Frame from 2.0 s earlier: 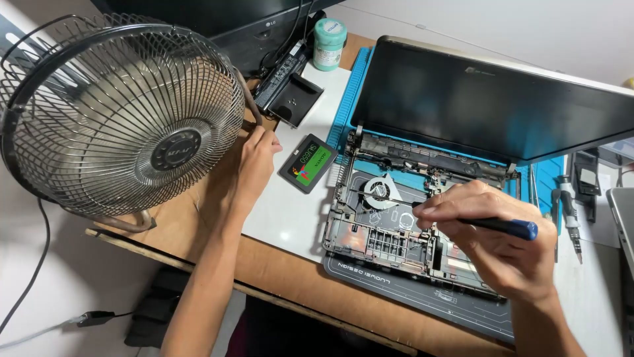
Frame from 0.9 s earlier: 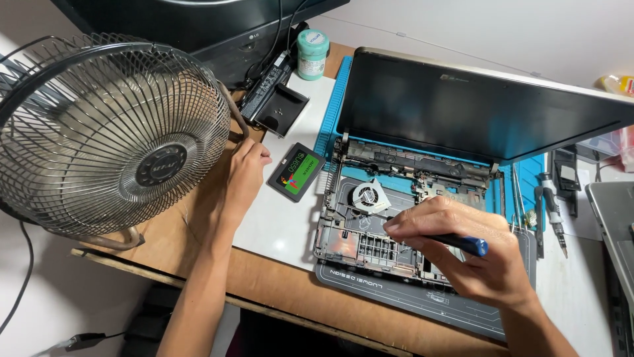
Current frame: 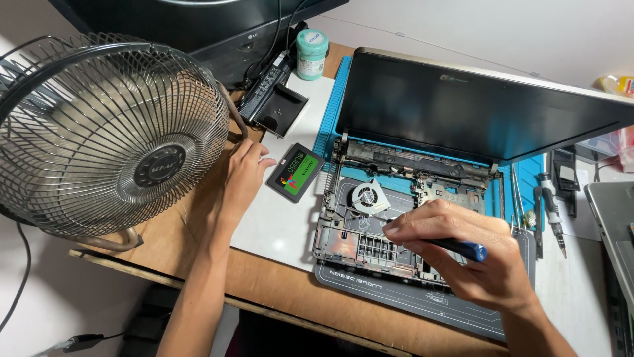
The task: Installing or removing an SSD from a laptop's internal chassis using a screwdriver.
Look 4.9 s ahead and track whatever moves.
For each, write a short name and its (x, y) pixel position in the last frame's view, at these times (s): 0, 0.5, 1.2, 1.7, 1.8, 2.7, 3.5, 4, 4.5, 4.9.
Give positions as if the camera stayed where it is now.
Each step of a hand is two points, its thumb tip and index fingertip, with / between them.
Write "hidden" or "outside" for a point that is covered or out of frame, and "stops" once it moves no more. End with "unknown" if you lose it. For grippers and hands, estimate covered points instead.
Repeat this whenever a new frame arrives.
blue-handled screwdriver: (418, 234) (410, 219) (374, 221) (364, 210) (365, 209) (357, 201) (302, 136) (293, 126) (293, 126) (316, 158)
left hand: (273, 160)/(266, 156) (277, 146)/(276, 142) (334, 192)/(335, 178) (320, 183)/(324, 173) (320, 184)/(326, 174) (317, 174)/(322, 169) (263, 138)/(266, 130) (268, 144)/(272, 130) (271, 146)/(275, 131) (287, 148)/(291, 131)
right hand: (403, 246)/(394, 236) (395, 229)/(378, 214) (366, 229)/(344, 217) (361, 225)/(344, 209) (362, 222)/(345, 208) (359, 209)/(348, 195) (306, 152)/(301, 129) (293, 139)/(292, 118) (292, 137)/(290, 117) (322, 167)/(310, 147)

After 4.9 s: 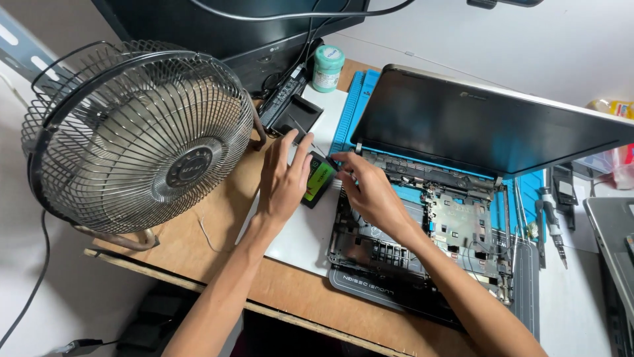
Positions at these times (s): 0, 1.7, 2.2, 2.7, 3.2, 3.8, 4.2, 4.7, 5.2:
blue-handled screwdriver: (335, 166) (359, 201) (360, 203) (359, 203) (362, 197) (376, 196) (381, 196) (384, 186) (379, 190)
black SSD with green label: (316, 178) (316, 178) (316, 178) (316, 178) (316, 178) (317, 177) (318, 178) (329, 178) (344, 186)
left hand: (308, 155)/(313, 139) (319, 174)/(337, 166) (325, 177)/(342, 171) (337, 181)/(349, 179) (334, 179)/(341, 171) (333, 182)/(313, 153) (335, 188)/(318, 159) (344, 191)/(329, 167) (342, 201)/(332, 177)

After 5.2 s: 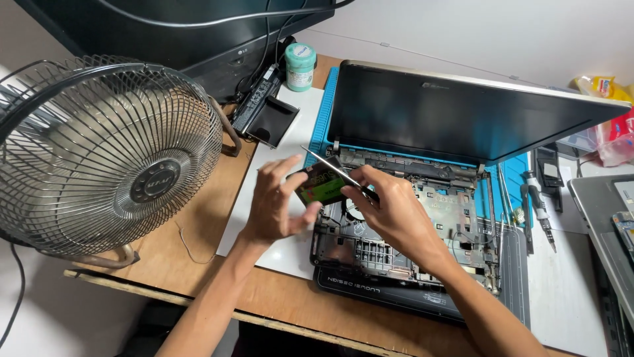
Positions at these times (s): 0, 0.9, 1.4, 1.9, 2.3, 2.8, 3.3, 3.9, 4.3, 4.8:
blue-handled screwdriver: (358, 186) (369, 185) (374, 182) (391, 206) (454, 187) (442, 198) (416, 204) (398, 227) (409, 220) (435, 198)
black SSD with green label: (321, 185) (334, 189) (336, 185) (338, 218) (423, 204) (410, 211) (384, 221) (364, 249) (373, 227) (397, 191)
black drive caddy tray: (272, 122) (276, 118) (269, 97) (271, 101) (315, 155) (365, 189) (366, 186) (375, 187) (371, 185) (363, 183)
left hand: (318, 201)/(305, 177) (266, 135)/(270, 128) (257, 131)/(263, 124) (253, 147)/(255, 142) (291, 193)/(286, 175) (340, 196)/(345, 204) (344, 180)/(334, 186) (352, 187)/(348, 176) (353, 187)/(348, 176) (358, 187)/(365, 175)
right hand: (350, 195)/(345, 187) (367, 196)/(358, 189) (372, 194)/(365, 188) (380, 216)/(375, 212) (441, 202)/(432, 199) (431, 212)/(425, 211) (407, 221)/(404, 222) (384, 241)/(378, 237) (397, 227)/(390, 222) (418, 200)/(415, 196)

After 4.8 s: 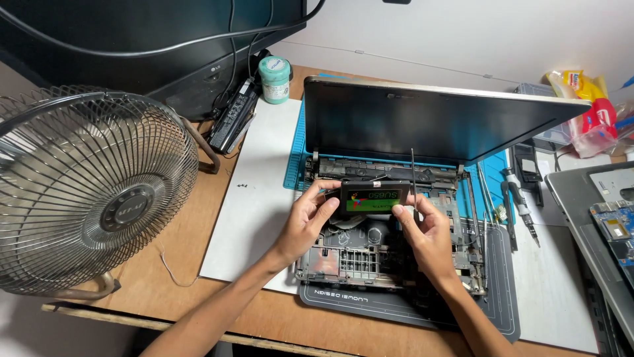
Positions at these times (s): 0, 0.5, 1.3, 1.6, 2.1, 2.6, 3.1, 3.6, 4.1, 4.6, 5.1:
black SSD with green label: (374, 199) (368, 202) (364, 202) (362, 202) (363, 203) (364, 207) (367, 205) (365, 207) (362, 204) (366, 214) (359, 213)
black drive caddy tray: (339, 193) (364, 185) (364, 185) (361, 185) (361, 185) (364, 188) (365, 190) (364, 194) (362, 198) (366, 211) (360, 211)
left hand: (334, 198)/(341, 185) (338, 199)/(349, 181) (340, 200)/(354, 181) (335, 193)/(351, 177) (338, 194)/(353, 180) (338, 194)/(352, 179) (345, 204)/(359, 185) (348, 207)/(359, 190) (338, 196)/(350, 185) (359, 223)/(368, 207) (359, 223)/(361, 200)
right hand: (395, 207)/(392, 202) (391, 211)/(390, 206) (386, 210)/(393, 196) (384, 212)/(390, 198) (390, 208)/(393, 199) (394, 207)/(395, 198) (393, 204)/(397, 197) (395, 206)/(400, 201) (381, 216)/(399, 185) (386, 213)/(395, 190) (384, 217)/(384, 203)

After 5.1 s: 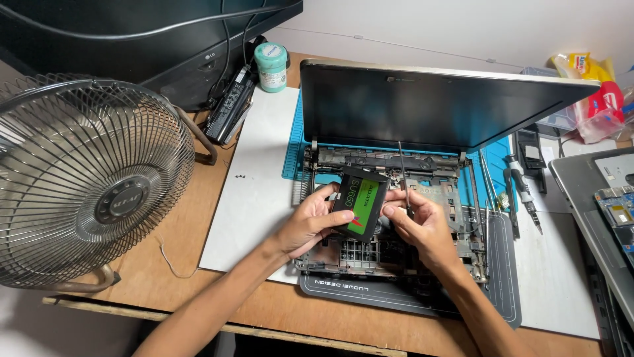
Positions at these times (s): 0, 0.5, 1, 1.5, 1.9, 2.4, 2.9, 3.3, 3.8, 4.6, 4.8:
blue-handled screwdriver: (407, 197) (403, 199) (404, 197) (415, 200) (393, 215) (383, 223) (380, 228) (380, 229) (380, 231) (398, 215) (397, 214)
black SSD with green label: (359, 204) (362, 212) (361, 211) (348, 201) (341, 196) (333, 199) (333, 199) (333, 202) (332, 200) (350, 209) (351, 209)
black drive caddy tray: (360, 202) (363, 209) (362, 208) (350, 199) (342, 194) (330, 197) (330, 197) (330, 200) (329, 198) (349, 205) (350, 205)
left hand: (358, 214)/(360, 191) (363, 226)/(364, 195) (363, 228)/(361, 189) (349, 214)/(344, 181) (346, 206)/(339, 171) (360, 225)/(331, 173) (357, 222)/(332, 175) (362, 222)/(335, 189) (364, 221)/(343, 191) (344, 198)/(345, 184) (343, 200)/(345, 184)
right hand: (384, 207)/(384, 194) (382, 216)/(386, 215) (403, 199)/(394, 193) (409, 200)/(404, 197) (367, 228)/(367, 212) (357, 233)/(358, 222) (361, 229)/(357, 222) (369, 235)/(370, 223) (358, 233)/(365, 220) (378, 214)/(376, 210) (379, 213)/(378, 210)

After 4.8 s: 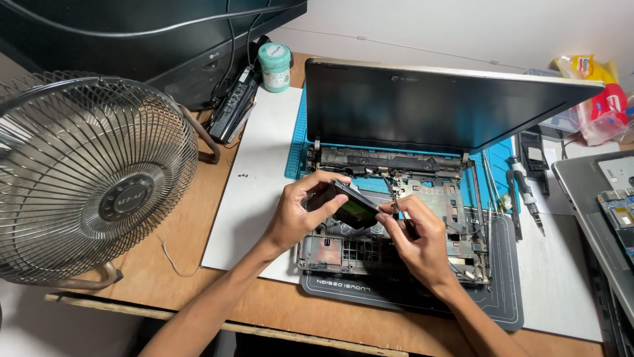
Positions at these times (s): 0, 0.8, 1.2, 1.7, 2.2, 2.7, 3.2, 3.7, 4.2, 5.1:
blue-handled screwdriver: (400, 214) (401, 214) (419, 216) (401, 212) (396, 201) (391, 202) (381, 203) (380, 205) (374, 208) (373, 208)
black SSD with green label: (354, 208) (353, 210) (360, 205) (344, 191) (340, 196) (344, 202) (342, 198) stops
black drive caddy tray: (353, 204) (352, 206) (359, 202) (343, 189) (339, 194) (343, 200) (341, 196) stops
left hand: (346, 199)/(348, 183) (343, 198)/(346, 187) (354, 213)/(350, 187) (338, 189)/(333, 169) (333, 186)/(346, 195) (346, 199)/(356, 197) (347, 201)/(352, 192) (349, 203)/(351, 192) stops
right hand: (382, 213)/(380, 210) (380, 216)/(380, 210) (396, 211)/(396, 206) (382, 217)/(387, 207) (396, 205)/(386, 194) (397, 214)/(391, 198) (389, 212)/(384, 198) (388, 212)/(383, 202) (385, 214)/(378, 206) (386, 213)/(377, 206)

